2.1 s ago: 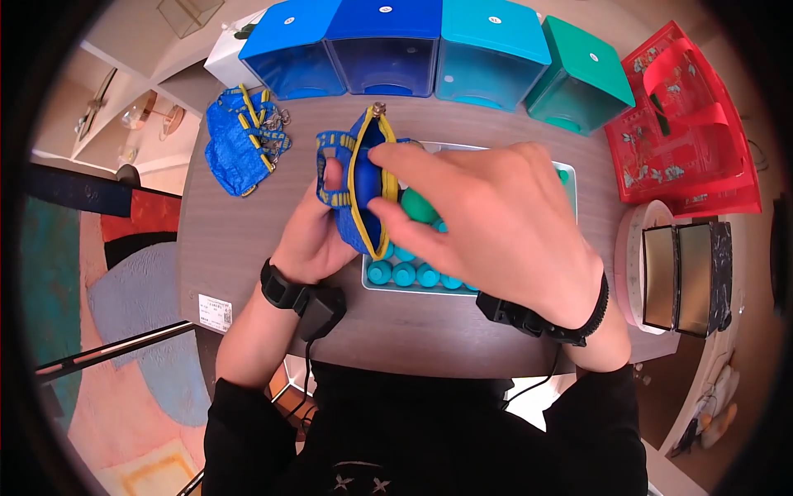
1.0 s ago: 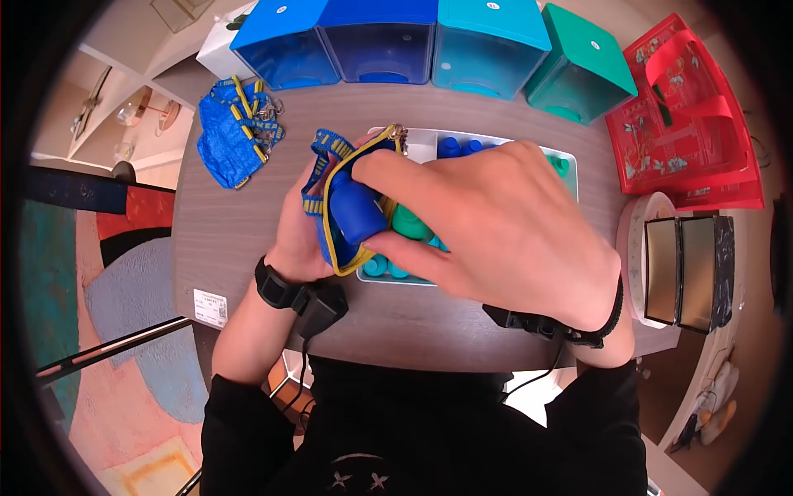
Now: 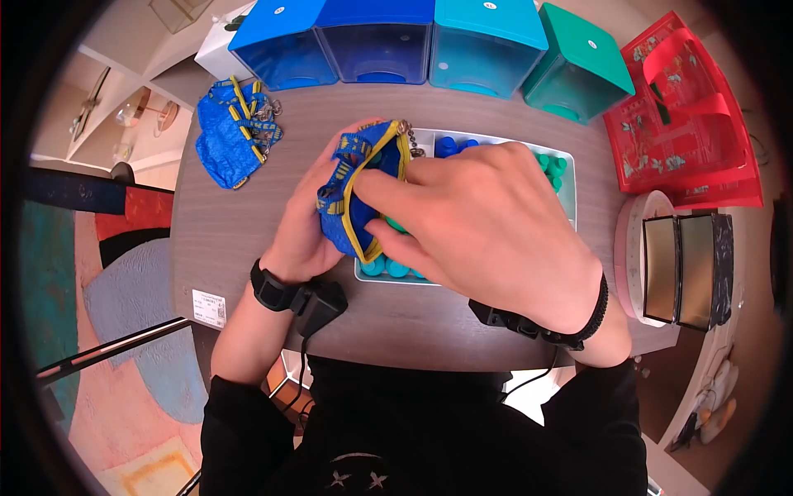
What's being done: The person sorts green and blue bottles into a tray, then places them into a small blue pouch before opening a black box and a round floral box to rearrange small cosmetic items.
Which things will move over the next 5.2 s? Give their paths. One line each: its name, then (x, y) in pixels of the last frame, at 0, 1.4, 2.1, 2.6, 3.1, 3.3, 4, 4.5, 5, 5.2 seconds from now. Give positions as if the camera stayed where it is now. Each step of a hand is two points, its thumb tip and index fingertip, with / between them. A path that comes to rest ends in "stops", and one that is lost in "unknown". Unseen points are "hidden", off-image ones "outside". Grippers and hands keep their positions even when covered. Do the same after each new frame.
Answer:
small blue pouch with yellow zipper: (359, 192) (344, 195) (358, 194) (359, 189) (358, 188) (357, 188) (382, 238) (367, 239) (347, 189) (334, 170)
small dark blue bottle: (364, 219) (348, 210) (357, 213) (367, 215) (362, 218) (364, 216) (387, 280) (387, 277) hidden hidden
small green bottle: (395, 224) (387, 174) (370, 158) (372, 161) (372, 170) (369, 172) (389, 230) (375, 235) (363, 195) hidden
left hand: (327, 150)/(377, 124) (297, 143)/(363, 129) (308, 153)/(376, 134) (319, 153)/(372, 134) (322, 150)/(370, 129) (319, 154)/(371, 132) (351, 160)/(401, 152) (336, 165)/(373, 164) (293, 135)/(329, 133) (280, 136)/(313, 123)
right hand: (400, 226)/(394, 196) (390, 212)/(388, 147) (393, 184)/(398, 146) (393, 188)/(392, 145) (391, 191)/(394, 155) (388, 187)/(392, 152) (414, 152)/(421, 146) (402, 214)/(408, 198) (408, 225)/(417, 212) (424, 255)/(435, 241)

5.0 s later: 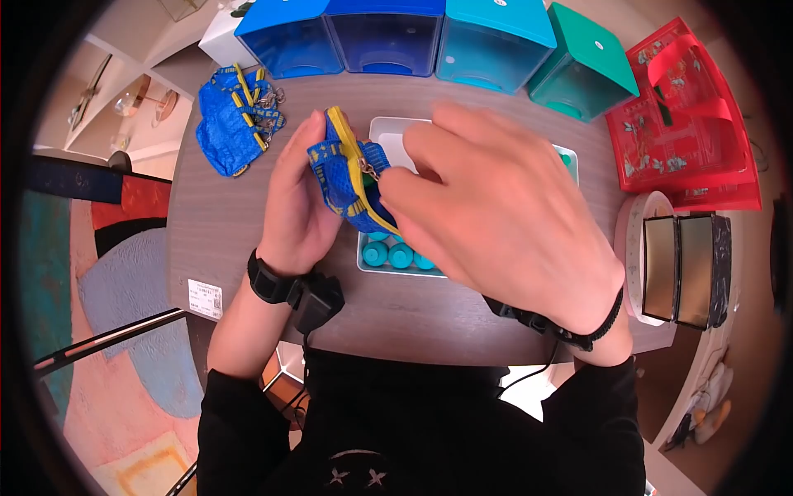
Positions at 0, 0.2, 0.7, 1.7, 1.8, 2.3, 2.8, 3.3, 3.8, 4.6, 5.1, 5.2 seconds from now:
small blue pouch with yellow zipper: (352, 177) (339, 158) (322, 154) (198, 257) stops
small blue pouch with yellow zipper: (230, 131) (230, 131) (230, 131) (230, 131) (230, 131) (236, 127) (362, 48) (485, 26) (469, 64) (501, 54) (518, 65) (512, 65)
left hand: (300, 120)/(336, 119) (286, 121)/(319, 110) (269, 122)/(317, 99) (198, 197)/(194, 177) (205, 160)/(190, 129) (244, 126)/(221, 78) (332, 15)/outside outside (502, 7)/outside outside outside outside
right hand: (418, 212)/(429, 199) (432, 244)/(445, 229) (413, 269)/(436, 251) (493, 164)/(532, 147) (492, 165)/(527, 146) (520, 163)/(550, 144) (492, 132)/(515, 91) (523, 99)/(523, 49) (484, 88)/(521, 87) (537, 54)/(542, 17) (534, 55)/(549, 17) (524, 57)/(550, 16)

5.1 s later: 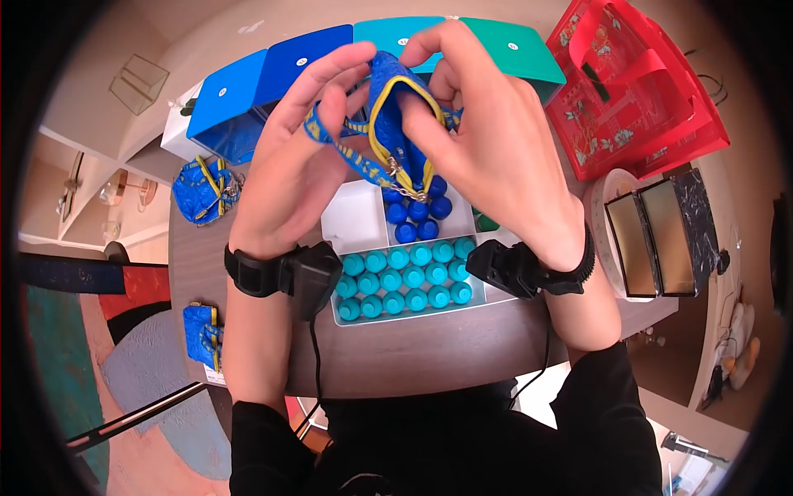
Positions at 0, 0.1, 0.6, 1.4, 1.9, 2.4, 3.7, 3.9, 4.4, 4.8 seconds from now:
small blue pouch with yellow zipper: (401, 124) (396, 127) (353, 102) (348, 128) (334, 116) (333, 127) (326, 208) (321, 200) (324, 210) (333, 226)
left hand: (323, 91)/(366, 53) (322, 81)/(371, 61) (292, 72)/(330, 47) (324, 92)/(334, 70) (267, 83)/(307, 64) (228, 99)/(270, 67) (365, 124)/(369, 115) (357, 123)/(356, 97) (353, 114)/(361, 110) (350, 110)/(366, 155)
right hand: (418, 104)/(418, 63) (406, 113)/(415, 63) (360, 196)/(371, 148) (380, 143)/(369, 146) (380, 136)/(359, 120) (390, 104)/(387, 70) (386, 114)/(388, 96) (378, 119)/(384, 98) (382, 113)/(382, 95) (379, 121)/(377, 108)

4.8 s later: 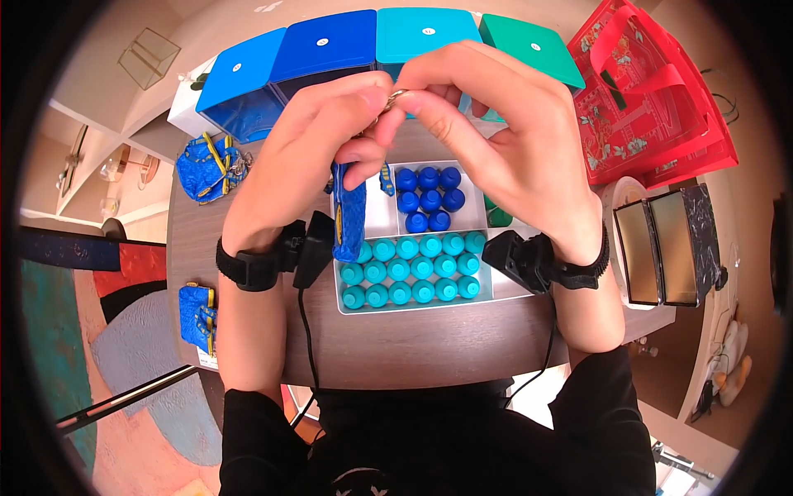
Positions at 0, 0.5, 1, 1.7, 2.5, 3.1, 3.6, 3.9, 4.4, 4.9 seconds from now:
small blue pouch with yellow zipper: (349, 208) (357, 208) (351, 206) (344, 168) (346, 181) (347, 182) (349, 186) (361, 186) stops
left hand: (382, 88)/(392, 136) (384, 89)/(392, 135) (359, 87)/(389, 137) (370, 80)/(388, 80) (395, 103)/(398, 80) (396, 105)/(397, 83) (392, 111)/(392, 95) (374, 103)/(384, 95) (376, 93)/(390, 100) (387, 95)/(392, 102)
right hand: (413, 101)/(412, 88) (410, 107)/(412, 93) (429, 96)/(428, 90) (424, 88)/(422, 67) (442, 87)/(427, 107) (443, 92)/(438, 112) (429, 101)/(435, 109) (439, 113)/(437, 114) (463, 93)/(452, 103) (446, 95)/(445, 97)

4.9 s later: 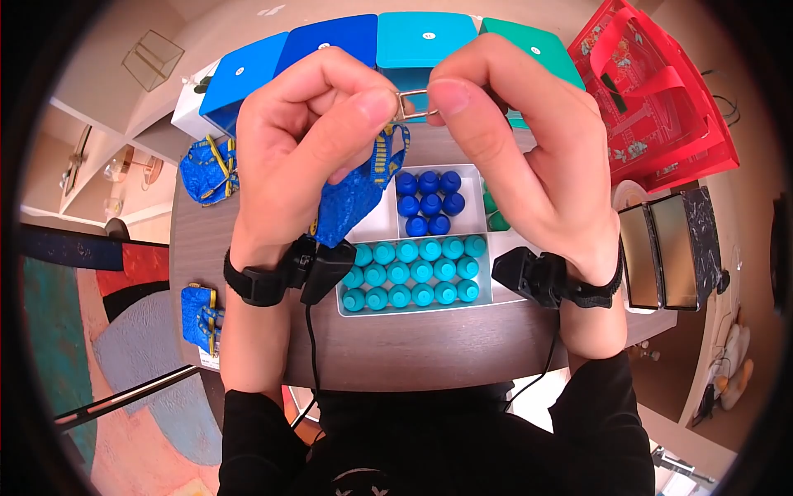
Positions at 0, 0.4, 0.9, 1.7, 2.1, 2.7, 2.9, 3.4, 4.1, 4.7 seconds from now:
small blue pouch with yellow zipper: (354, 190) (362, 200) (362, 207) (364, 200) (373, 210) (369, 210) (364, 208) (364, 216) (369, 216) hidden
left hand: (383, 102)/(388, 108) (405, 133)/(411, 119) (406, 140)/(415, 120) (385, 111)/(409, 112) (401, 105)/(434, 134) (398, 104)/(403, 159) (390, 99)/(398, 150) (409, 123)/(420, 163) (414, 135)/(421, 146) (425, 156)/(416, 162)
right hand: (441, 101)/(440, 103) (433, 107)/(438, 104) (430, 113)/(435, 109) (432, 118)/(440, 107) (436, 107)/(438, 103) (429, 105)/(440, 109) (469, 91)/(473, 107) (444, 131)/(462, 152) (438, 123)/(441, 145) (443, 148)/(460, 172)

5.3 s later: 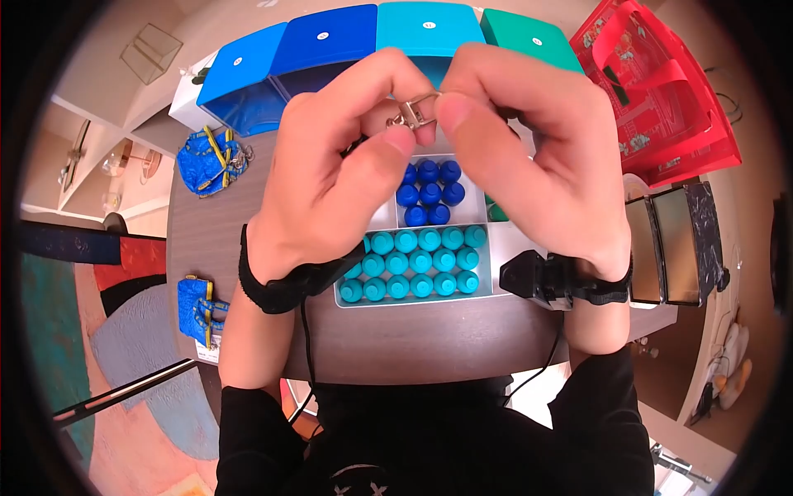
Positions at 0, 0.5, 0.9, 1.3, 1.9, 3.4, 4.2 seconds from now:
small blue pouch with yellow zipper: hidden (371, 186) (375, 170) (347, 171) (352, 182) (414, 128) (376, 157)
left hand: (406, 139)/(420, 121) (392, 98)/(424, 109) (392, 86)/(424, 89) (357, 66)/(410, 83) (388, 91)/(392, 92) (411, 149)/(419, 58) (384, 128)/(397, 108)
right hand: (450, 117)/(469, 137) (440, 136)/(456, 134) (443, 104)/(446, 71) (452, 102)/(447, 54) (449, 96)/(451, 65) (525, 24)/(516, 27) (440, 144)/(427, 111)

